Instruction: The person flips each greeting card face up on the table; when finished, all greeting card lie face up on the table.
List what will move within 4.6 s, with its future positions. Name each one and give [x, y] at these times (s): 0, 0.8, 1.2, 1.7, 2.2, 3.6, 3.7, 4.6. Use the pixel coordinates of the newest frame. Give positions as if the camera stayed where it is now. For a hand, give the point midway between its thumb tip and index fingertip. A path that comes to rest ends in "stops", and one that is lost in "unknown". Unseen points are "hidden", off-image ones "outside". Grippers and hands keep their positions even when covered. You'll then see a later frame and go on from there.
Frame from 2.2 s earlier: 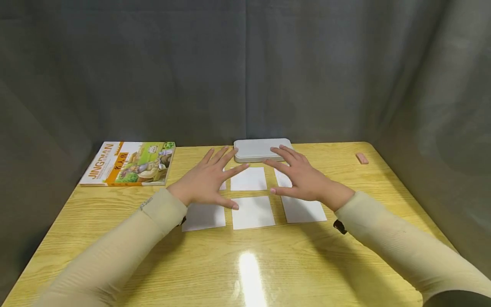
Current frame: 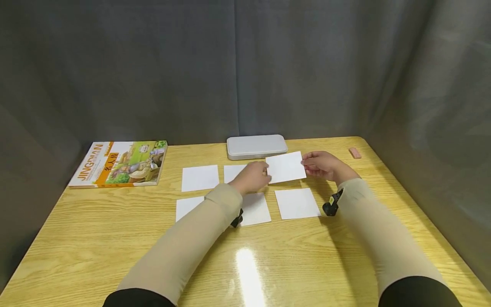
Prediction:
white greeting card with red calligraphy: [285, 167] [280, 160] [280, 163] [277, 176] [274, 171] [287, 169] [287, 170] [284, 174]
left hand: [270, 173] [262, 162] [262, 162] [264, 164] [258, 158] [276, 186] [276, 186] [243, 175]
right hand: [299, 161] [297, 157] [296, 159] [288, 165] [279, 163] [301, 165] [301, 167] [266, 162]

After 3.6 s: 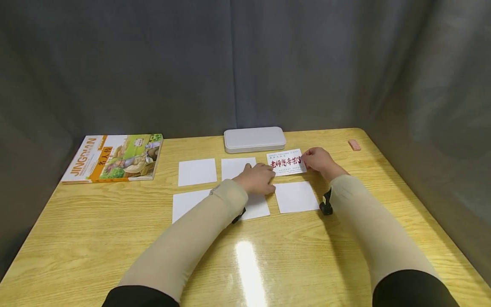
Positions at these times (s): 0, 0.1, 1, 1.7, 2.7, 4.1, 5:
greeting card with plum blossoms: [239, 168] [239, 168] [239, 168] [239, 170] [246, 151] [249, 166] [249, 167]
left hand: [274, 180] [274, 180] [241, 169] [243, 186] [230, 154] [235, 153] [233, 166]
right hand: [300, 159] [300, 160] [264, 155] [255, 160] [264, 146] [254, 153] [262, 156]

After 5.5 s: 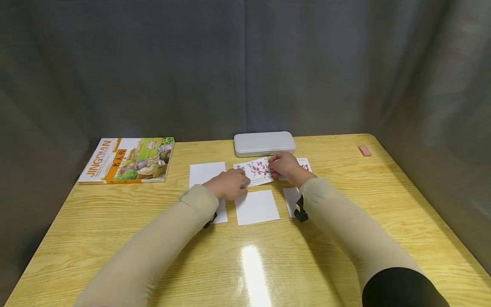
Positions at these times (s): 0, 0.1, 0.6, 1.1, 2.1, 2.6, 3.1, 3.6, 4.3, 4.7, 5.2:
white greeting card with red calligraphy: [207, 174] [207, 174] [207, 174] [207, 174] [207, 175] [205, 172] [205, 165] [210, 157] [213, 163] [212, 185] [209, 157]
left hand: [249, 184] [249, 185] [237, 164] [212, 175] stops
right hand: [268, 164] [268, 162] [259, 151] [230, 158] [225, 160] [223, 161] [225, 160] [231, 156] [233, 158] [226, 164] [227, 160]

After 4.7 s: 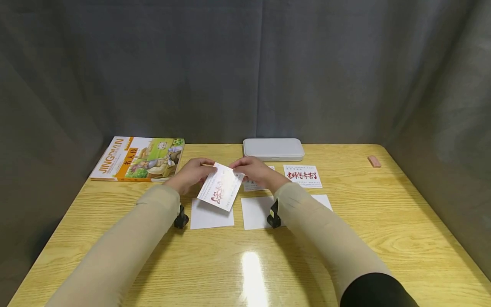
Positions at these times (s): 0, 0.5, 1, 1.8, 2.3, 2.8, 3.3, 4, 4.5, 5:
white greeting card with red calligraphy: [221, 187] [219, 159] [219, 173] [214, 178] stops
greeting card with pink carnations: [213, 213] [213, 213] [213, 213] [213, 213] [213, 213] [213, 213] [212, 207] [213, 187] [214, 181] [216, 182]
left hand: [219, 165] [204, 157] [215, 170] [219, 182] [220, 201] [218, 219] [220, 213] [199, 184] [197, 177] [199, 180]
right hand: [234, 167] [235, 164] [235, 167] [235, 169] [237, 185] [233, 196] [234, 189] [235, 181] [236, 179] [237, 177]

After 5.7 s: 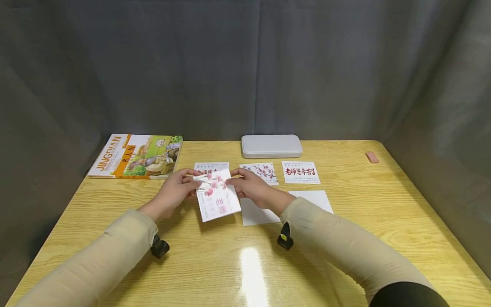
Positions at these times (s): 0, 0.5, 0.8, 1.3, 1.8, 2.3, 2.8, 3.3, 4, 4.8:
greeting card with pink carnations: [217, 195] [208, 192] [208, 203] [204, 205] stops
white greeting card with large red characters: [262, 210] [262, 210] [262, 210] [262, 210] [262, 210] [262, 210] [262, 210] [263, 208] [261, 188] [257, 182]
left hand: [205, 177] [193, 184] [212, 196] [218, 209] [219, 208] [258, 205] [269, 219] [269, 218] [245, 182] [238, 179]
right hand: [228, 180] [230, 185] [228, 194] [230, 188] [269, 182] [286, 189] [285, 194] [280, 193] [279, 182] [278, 178]

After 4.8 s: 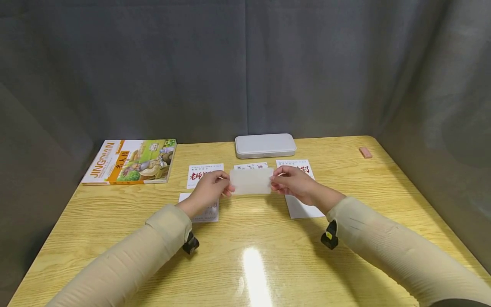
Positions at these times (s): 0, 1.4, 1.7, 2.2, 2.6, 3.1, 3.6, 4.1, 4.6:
white greeting card with large red characters: [252, 182] [250, 205] [244, 179] [250, 201] stops
left hand: [232, 180] [236, 187] [225, 179] [235, 190] [251, 211] [253, 214] [258, 209] [298, 207] [298, 220]
right hand: [271, 178] [260, 187] [265, 182] [269, 191] [268, 194] [269, 189] [299, 183] [325, 185] [321, 187]

